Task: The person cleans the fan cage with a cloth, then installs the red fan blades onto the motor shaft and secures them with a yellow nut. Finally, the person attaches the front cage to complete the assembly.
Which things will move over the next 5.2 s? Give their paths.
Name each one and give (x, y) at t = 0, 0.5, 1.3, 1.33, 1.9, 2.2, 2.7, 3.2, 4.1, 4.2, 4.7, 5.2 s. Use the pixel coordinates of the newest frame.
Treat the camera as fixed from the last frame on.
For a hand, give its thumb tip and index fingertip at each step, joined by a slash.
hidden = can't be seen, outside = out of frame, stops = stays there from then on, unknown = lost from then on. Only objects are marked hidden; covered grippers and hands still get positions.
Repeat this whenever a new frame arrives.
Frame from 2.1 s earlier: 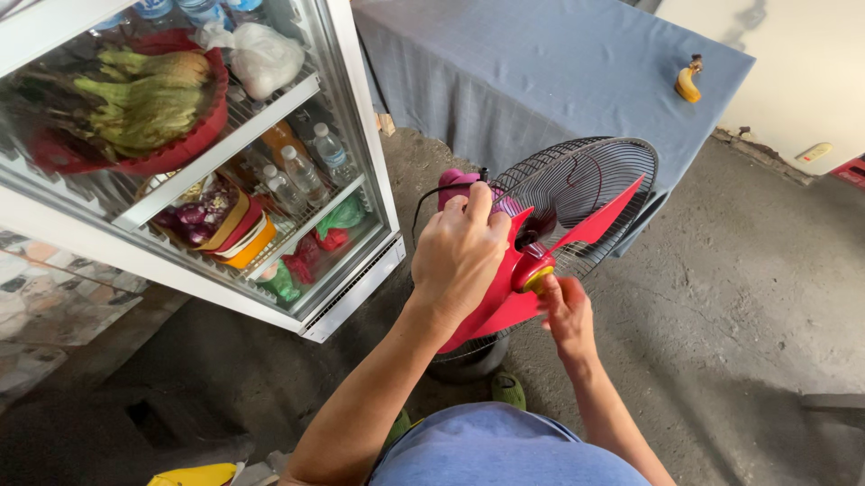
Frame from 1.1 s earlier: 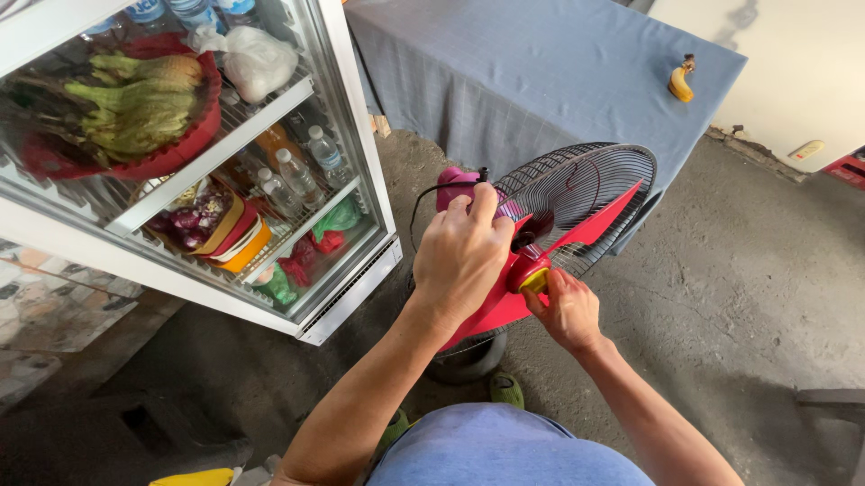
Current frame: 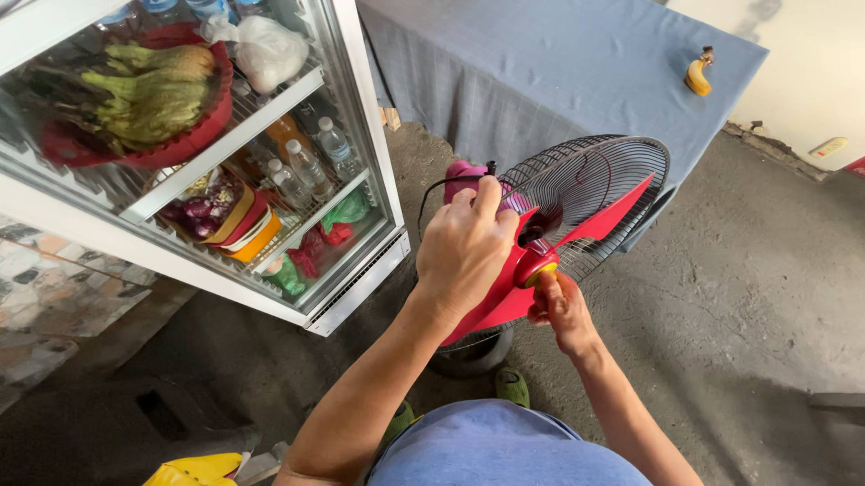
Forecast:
yellow blade nut: (542, 273) (534, 274) (419, 242) stops
black wire front fan cage with pink hub: hidden hidden outside outside outside outside outside (46, 451) (225, 450) (259, 408) (449, 293) (470, 233)
left hand: (501, 227)/(494, 224) (496, 239)/(480, 223) (236, 290)/(198, 270) (218, 305)/(178, 288) outside outside outside outside outside/(153, 481) outside/(162, 445) (301, 335)/(316, 328) (340, 310)/(353, 321)
right hand: (551, 272)/(533, 288) (527, 279)/(535, 285) (398, 330)/(397, 335) (382, 340)/(379, 343) outside outside (184, 473)/(178, 468) (228, 408)/(195, 357) (349, 406)/(352, 323) (406, 369)/(414, 304) (603, 281)/(603, 241) (613, 174)/(612, 150)

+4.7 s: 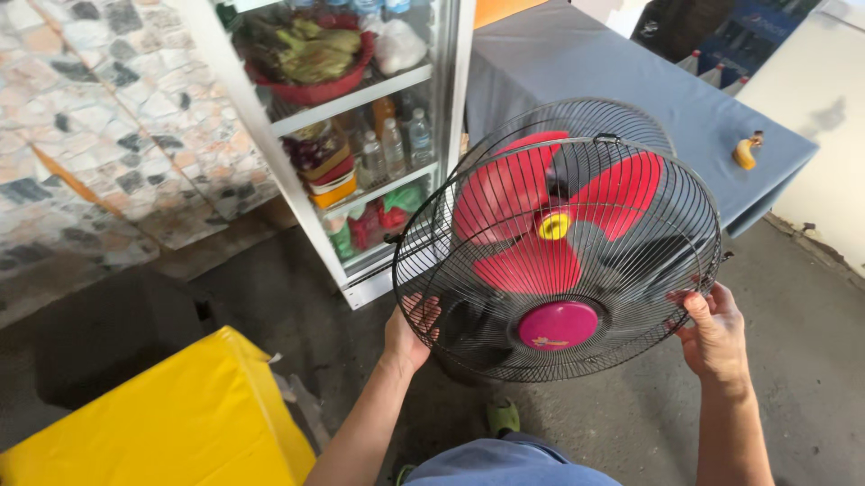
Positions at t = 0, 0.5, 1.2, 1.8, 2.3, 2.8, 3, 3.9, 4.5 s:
black wire front fan cage with pink hub: (557, 277) (582, 236) (561, 232) (554, 229) (549, 227) (546, 232) (547, 230) (534, 216) (525, 224)
left hand: (408, 296)/(421, 293) (445, 284)/(457, 293) (437, 283)/(444, 278) (430, 283)/(437, 275) (429, 279)/(433, 272) (420, 285)/(421, 285) (412, 284)/(420, 284) (407, 273)/(406, 264) (400, 277)/(404, 276)
right hand: (694, 296)/(694, 273) (713, 217)/(709, 205) (674, 223)/(674, 212) (667, 218)/(666, 208) (662, 215)/(664, 207) (657, 222)/(657, 216) (654, 226)/(654, 216) (643, 211)/(646, 199) (639, 236)/(625, 233)

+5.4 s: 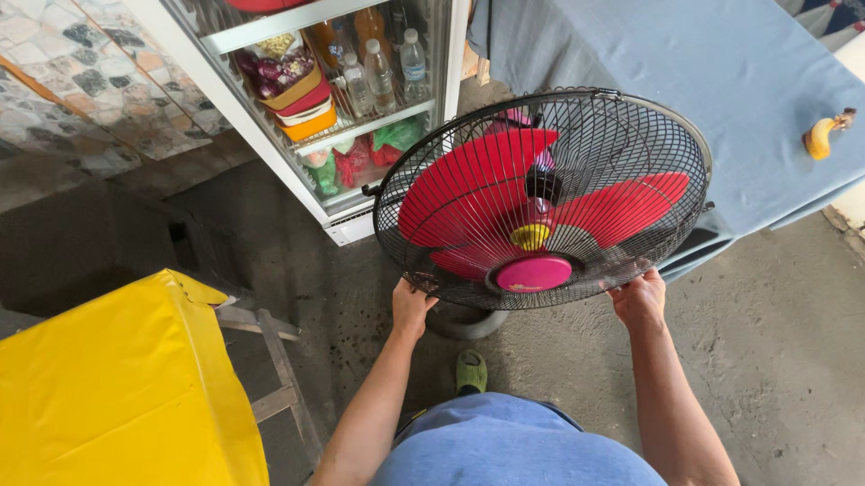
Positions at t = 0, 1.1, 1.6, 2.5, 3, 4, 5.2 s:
black wire front fan cage with pink hub: (538, 219) (532, 232) (530, 228) (529, 223) (519, 223) (508, 222) (525, 226)
left hand: (428, 280)/(427, 272) (365, 182)/(357, 166) (528, 106)/(512, 108) (519, 103)/(506, 108) (514, 101)/(501, 104) (513, 95)/(499, 101) (493, 107)/(488, 110)
right hand: (626, 261)/(631, 251) (619, 268)/(626, 258) (681, 246)/(673, 237) (689, 206)/(679, 193) (677, 228)/(680, 193) (658, 231)/(655, 190) (677, 203)/(674, 207)

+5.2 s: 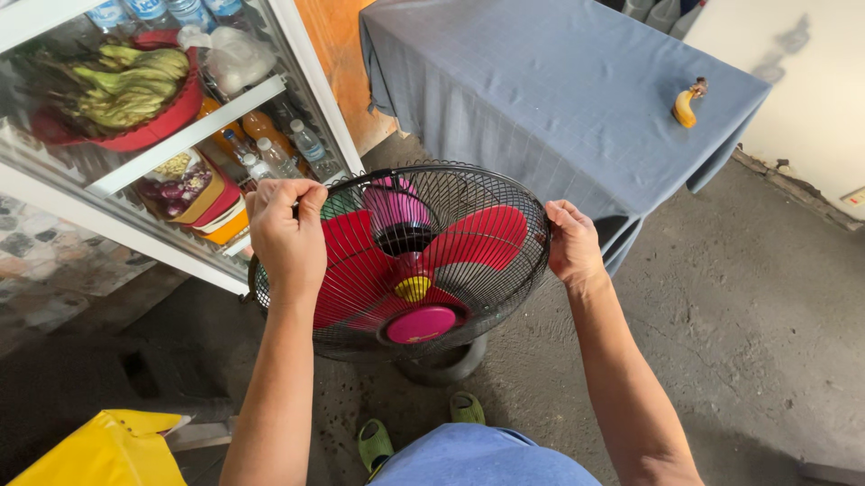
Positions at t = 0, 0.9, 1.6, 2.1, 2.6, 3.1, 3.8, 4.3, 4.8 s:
black wire front fan cage with pink hub: (409, 275) (402, 271) (380, 287) (378, 288) (386, 291) (392, 281) (382, 277) (358, 288) (367, 282)
left hand: (322, 185)/(317, 190) (210, 301)/(216, 301) (181, 313)/(229, 298) (155, 320)/(226, 298) (161, 340)/(218, 320) (192, 328)/(245, 311) (218, 318)/(214, 311) (200, 319)/(191, 320) (203, 311)/(197, 311)
right hand: (551, 203)/(549, 207) (547, 196)/(538, 201) (513, 205)/(485, 205) (519, 220)/(499, 210) (532, 209)/(516, 203) (516, 201)/(504, 199) (535, 212)/(517, 214) (507, 213)/(500, 211) (515, 206)/(507, 206)

